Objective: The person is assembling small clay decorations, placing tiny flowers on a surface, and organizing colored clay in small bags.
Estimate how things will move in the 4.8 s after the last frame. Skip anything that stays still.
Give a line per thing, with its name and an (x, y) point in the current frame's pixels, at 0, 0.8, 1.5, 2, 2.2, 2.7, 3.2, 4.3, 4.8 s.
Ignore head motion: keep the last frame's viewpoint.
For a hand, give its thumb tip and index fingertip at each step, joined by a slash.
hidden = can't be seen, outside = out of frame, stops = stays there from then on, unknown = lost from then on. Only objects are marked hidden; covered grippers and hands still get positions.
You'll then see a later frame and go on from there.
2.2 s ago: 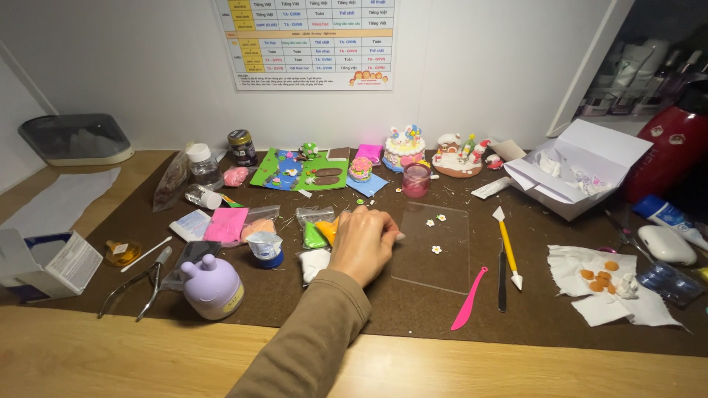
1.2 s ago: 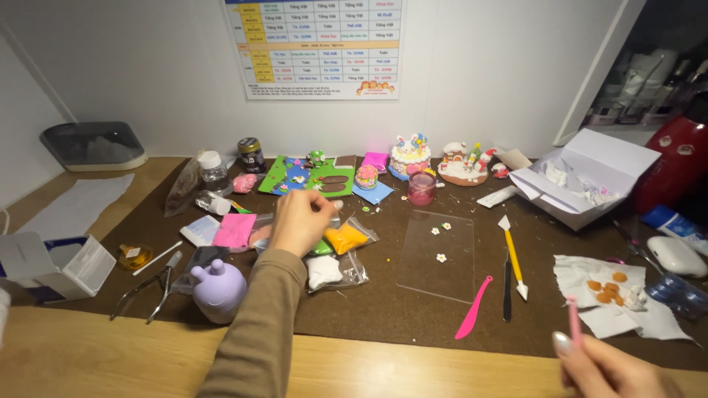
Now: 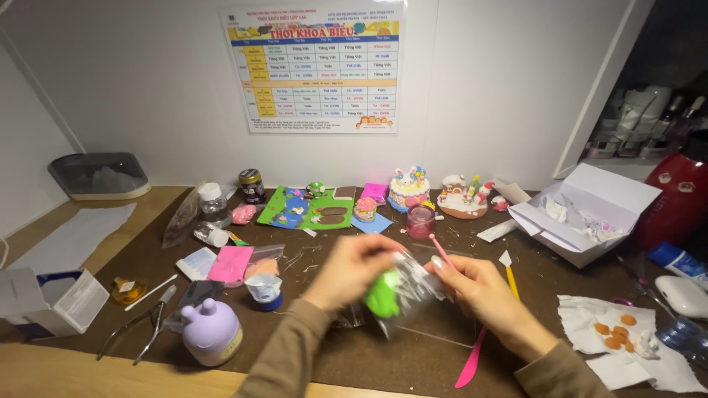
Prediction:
clear bag of green clay: (395, 293) (418, 316) (430, 302) (430, 302) (428, 310) (438, 316) (443, 308) (428, 282) (429, 287)
pink ball-tipped sculpting tool: (445, 258) (455, 262) (452, 259) (451, 256) (450, 263) (453, 259) (468, 249) (476, 258) (468, 266)
left hand: (398, 256)/(403, 252) (429, 280)/(431, 265) (433, 262)/(427, 291) (434, 265)/(434, 292) (434, 266)/(435, 291) (441, 271)/(442, 296) (442, 267)/(444, 293) (424, 255)/(425, 266) (428, 267)/(426, 269)
right hand: (434, 265)/(428, 280) (443, 287)/(440, 302) (431, 275)/(427, 278) (436, 274)/(434, 284) (426, 273)/(434, 294) (428, 273)/(444, 299) (438, 270)/(451, 288) (450, 274)/(439, 255) (452, 281)/(440, 274)

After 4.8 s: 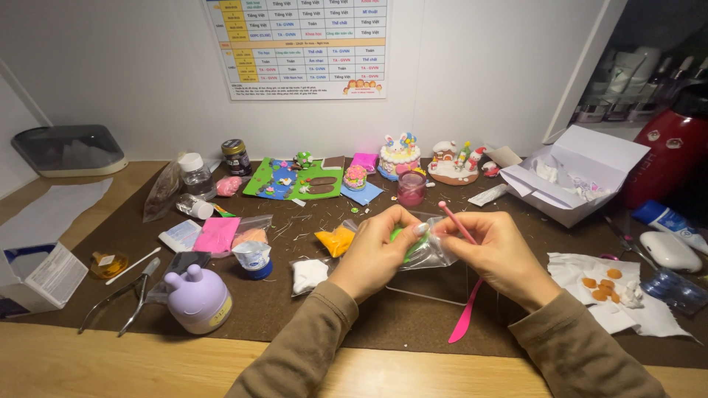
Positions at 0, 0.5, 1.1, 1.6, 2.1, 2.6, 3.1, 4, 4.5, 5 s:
clear bag of green clay: (421, 245) (421, 247) (417, 258) (404, 238) (417, 250) (422, 254) (419, 254) (418, 255) (409, 248) (414, 252)
pink ball-tipped sculpting tool: (460, 227) (461, 218) (456, 221) (458, 234) (465, 212) (459, 216) (458, 219) (458, 222) (471, 209) (459, 218)
tiny piece of green clay: hidden hidden hidden (449, 245) (438, 234) hidden hidden hidden (438, 225) (431, 238)
left hand: (419, 229)/(418, 232) (417, 229)/(418, 229) (415, 244)/(420, 250) (399, 230)/(403, 232) (415, 238)/(417, 239) (425, 243)/(427, 245) (420, 240)/(423, 246) (420, 241)/(423, 246) (410, 238)/(414, 241) (413, 240)/(418, 244)
right hand: (444, 242)/(432, 237) (443, 240)/(437, 235) (429, 243)/(427, 238) (457, 246)/(451, 244) (442, 234)/(441, 231) (430, 240)/(429, 228) (430, 241)/(429, 232) (432, 245)/(430, 236) (446, 230)/(445, 223) (436, 237)/(437, 234)

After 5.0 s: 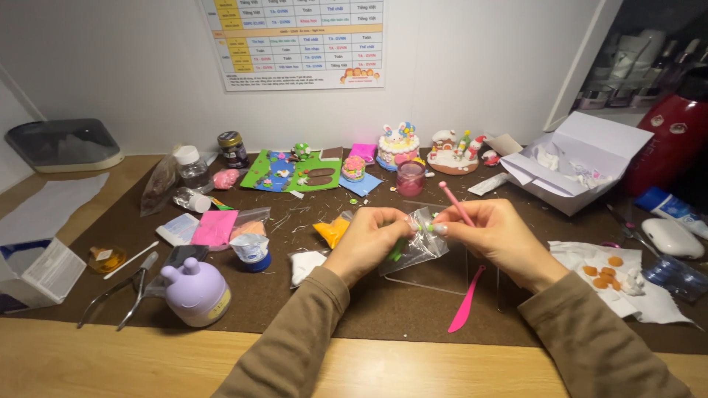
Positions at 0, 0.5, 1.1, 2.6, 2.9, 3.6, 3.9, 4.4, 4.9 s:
pink ball-tipped sculpting tool: (459, 208) (455, 211) (460, 210) (455, 215) (456, 214) (472, 200) (467, 212) (473, 201) (461, 210)
tiny piece of green clay: (430, 228) (429, 228) (428, 228) hidden (426, 232) (445, 232) (452, 232) (451, 250) (451, 250)
right hand: (436, 227)/(436, 223) (429, 233)/(426, 224) (432, 229)/(431, 220) (433, 237)/(428, 229) (433, 235)/(429, 227) (454, 220)/(451, 214) (460, 230)/(458, 233) (455, 222)/(454, 218) (430, 233)/(427, 216)

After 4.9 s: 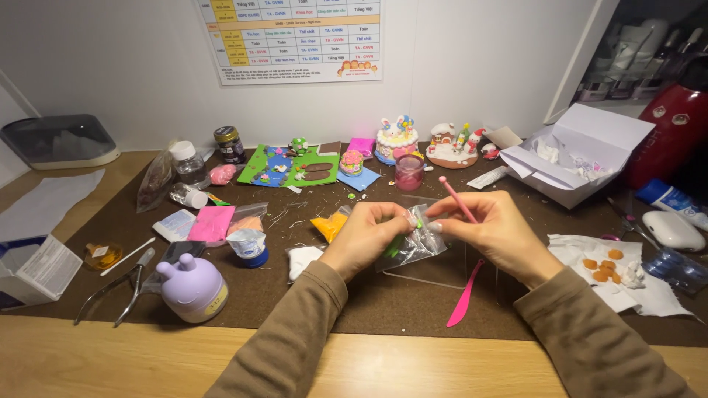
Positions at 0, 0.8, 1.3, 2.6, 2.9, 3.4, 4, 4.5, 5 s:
clear bag of green clay: (413, 240) (416, 242) (415, 244) (398, 242) (398, 241) (397, 240) (403, 230) (403, 236) (400, 240)
pink ball-tipped sculpting tool: (460, 203) (455, 211) (455, 210) (461, 215) (461, 215) (464, 209) (456, 204) (446, 213) (453, 200)
left hand: (410, 224)/(415, 227) (418, 227)/(419, 229) (421, 229)/(422, 231) (391, 237)/(396, 219) (405, 251)/(401, 218) (400, 260)/(396, 218) (424, 239)/(423, 208) (431, 241)/(430, 208) (413, 210)/(408, 220)
right hand: (428, 227)/(425, 210) (433, 229)/(424, 221) (436, 229)/(430, 223) (463, 233)/(460, 235) (459, 236)/(457, 235) (455, 231)/(452, 227) (435, 220)/(425, 209) (423, 231)/(411, 218) (425, 229)/(429, 216)

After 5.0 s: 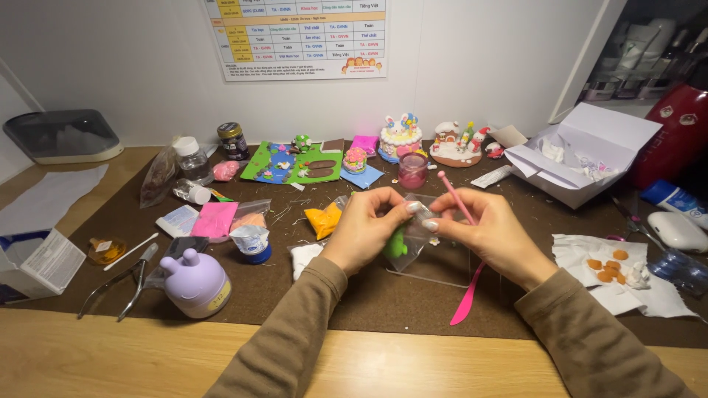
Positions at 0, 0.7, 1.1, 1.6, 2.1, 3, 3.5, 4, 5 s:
clear bag of green clay: (404, 238) (401, 238) (405, 244) (408, 252) (405, 250) (320, 227) stops
pink ball-tipped sculpting tool: (457, 199) (455, 205) (449, 210) (445, 209) (441, 217) (473, 211) (470, 201) (484, 190) (473, 195)
tiny piece of green clay: (454, 244) (454, 244) (454, 244) (454, 244) (454, 244) (454, 244) (440, 209) hidden hidden
left hand: (417, 208)/(412, 218) (415, 204)/(415, 207) (419, 216)/(416, 222) (421, 220)/(420, 228) (420, 218)/(420, 227) (392, 208)/(390, 200) (432, 207)/(443, 221) (426, 206)/(431, 218) (425, 204)/(428, 217)
right hand: (429, 228)/(433, 215) (426, 228)/(426, 227) (426, 229)/(426, 229) (426, 230)/(426, 238) (415, 232)/(417, 241) (474, 230)/(471, 228) (443, 216)/(440, 212) (454, 211)/(451, 200) (446, 216)/(444, 205)

